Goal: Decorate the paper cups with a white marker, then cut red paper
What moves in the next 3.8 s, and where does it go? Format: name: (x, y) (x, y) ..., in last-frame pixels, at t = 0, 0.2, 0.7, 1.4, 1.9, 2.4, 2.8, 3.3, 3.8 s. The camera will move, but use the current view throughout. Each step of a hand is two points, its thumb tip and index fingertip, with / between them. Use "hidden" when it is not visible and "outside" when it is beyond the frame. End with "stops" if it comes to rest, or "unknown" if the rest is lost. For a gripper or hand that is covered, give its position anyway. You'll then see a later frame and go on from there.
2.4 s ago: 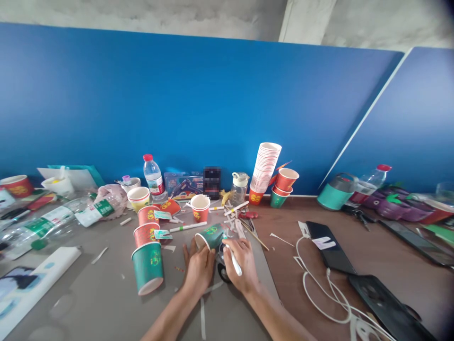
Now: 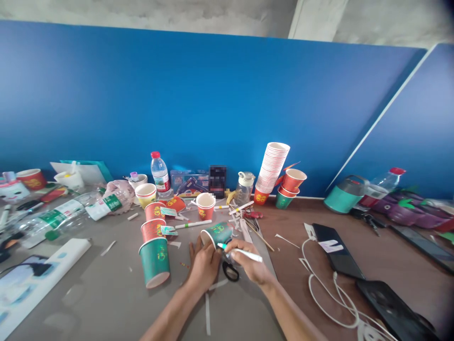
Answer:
white marker with green tip: (241, 253) (240, 253) (235, 256) (237, 257) (236, 259) (239, 255) (234, 261) (242, 252) (234, 260)
right hand: (232, 252)/(225, 255) (231, 252)/(223, 252) (226, 254)/(218, 249) (227, 255)/(220, 254) (227, 253)/(221, 250) (228, 250)/(221, 247) (226, 253)/(219, 248) (230, 248)/(223, 244) (227, 253)/(220, 249)

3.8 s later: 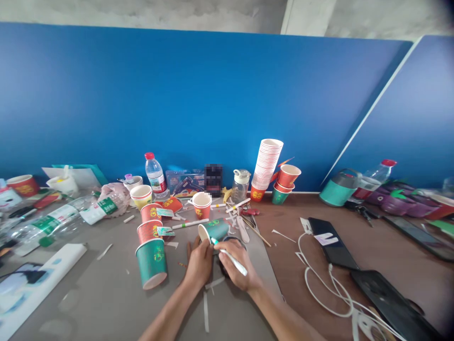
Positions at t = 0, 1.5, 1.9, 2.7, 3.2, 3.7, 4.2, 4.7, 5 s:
white marker with green tip: (231, 258) (241, 246) stops
right hand: (224, 251)/(216, 247) (231, 241)/(225, 238) (233, 239)/(226, 235) (234, 237)/(228, 235) stops

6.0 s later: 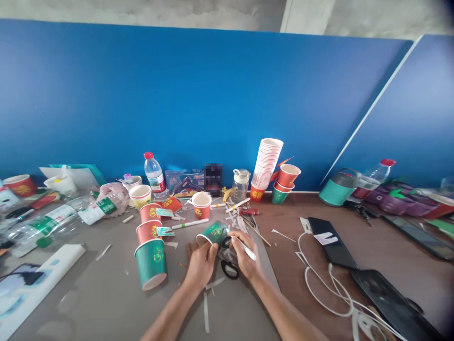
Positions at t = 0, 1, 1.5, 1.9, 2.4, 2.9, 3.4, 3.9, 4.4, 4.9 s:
white marker with green tip: (243, 246) (241, 246) (239, 247) (240, 246) (243, 244) (245, 241) (245, 241) (245, 240) (234, 250) (236, 250)
left hand: (214, 243)/(217, 255) (215, 246)/(218, 254) (215, 247)/(219, 250) (215, 249)/(221, 244) (216, 250)/(223, 247) (217, 250)/(222, 248) (218, 250)/(222, 250) (218, 250)/(221, 253) (216, 253)/(223, 250) (212, 242)/(217, 251)
right hand: (234, 238)/(227, 238) (230, 243)/(223, 245) (228, 242)/(221, 243) (228, 243)/(221, 243) (231, 237)/(225, 238) (235, 234)/(229, 233) (235, 235)/(229, 233) (236, 232)/(231, 233) (226, 251)/(220, 239) (228, 248)/(222, 241)

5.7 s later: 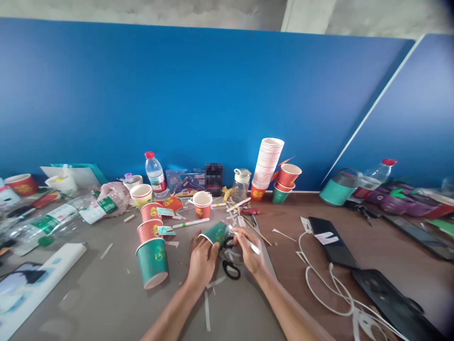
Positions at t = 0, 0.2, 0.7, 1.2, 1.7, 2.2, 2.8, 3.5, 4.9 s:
left hand: (216, 242)/(219, 247) (216, 242)/(220, 247) (217, 245)/(222, 246) (218, 247)/(226, 244) (219, 248)/(225, 247) (220, 249)/(224, 250) (220, 248)/(224, 252) (221, 252)/(224, 254) (221, 254)/(224, 247)
right hand: (236, 234)/(229, 234) (237, 234)/(230, 233) (236, 233)/(230, 232) (239, 231)/(231, 232) (240, 230)/(232, 232) (242, 229)/(234, 232) (240, 231)/(233, 234) (241, 227)/(233, 229) (244, 225)/(234, 230)

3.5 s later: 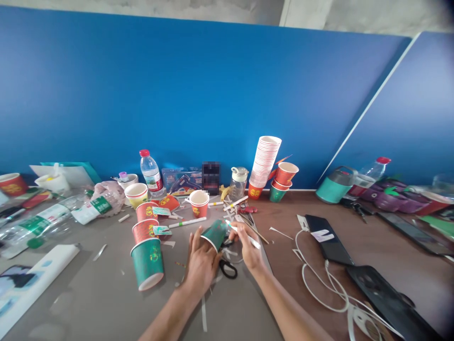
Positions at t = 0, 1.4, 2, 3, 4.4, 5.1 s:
white marker with green tip: (245, 236) (247, 234) (246, 235) (244, 239) (242, 240) (238, 245)
right hand: (238, 226)/(230, 228) (241, 224)/(231, 229) (240, 226)/(231, 232) (238, 229)/(229, 235) (232, 239)/(224, 240) (230, 244)/(223, 241)

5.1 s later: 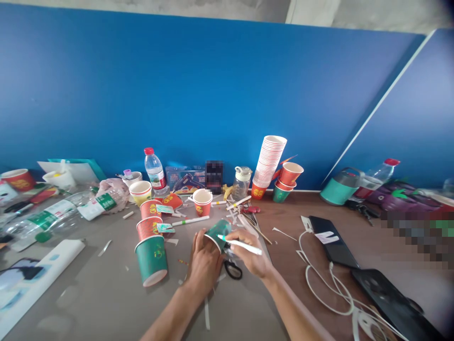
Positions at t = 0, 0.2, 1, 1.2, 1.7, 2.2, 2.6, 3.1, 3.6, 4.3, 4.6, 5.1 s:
right hand: (233, 243)/(226, 240) (234, 242)/(226, 239) (231, 242)/(224, 237) (230, 242)/(223, 239) (230, 242)/(224, 238) (232, 243)/(225, 241) (235, 235)/(228, 239) (234, 237)/(227, 240) (234, 237)/(227, 239) (236, 236)/(229, 240) stops

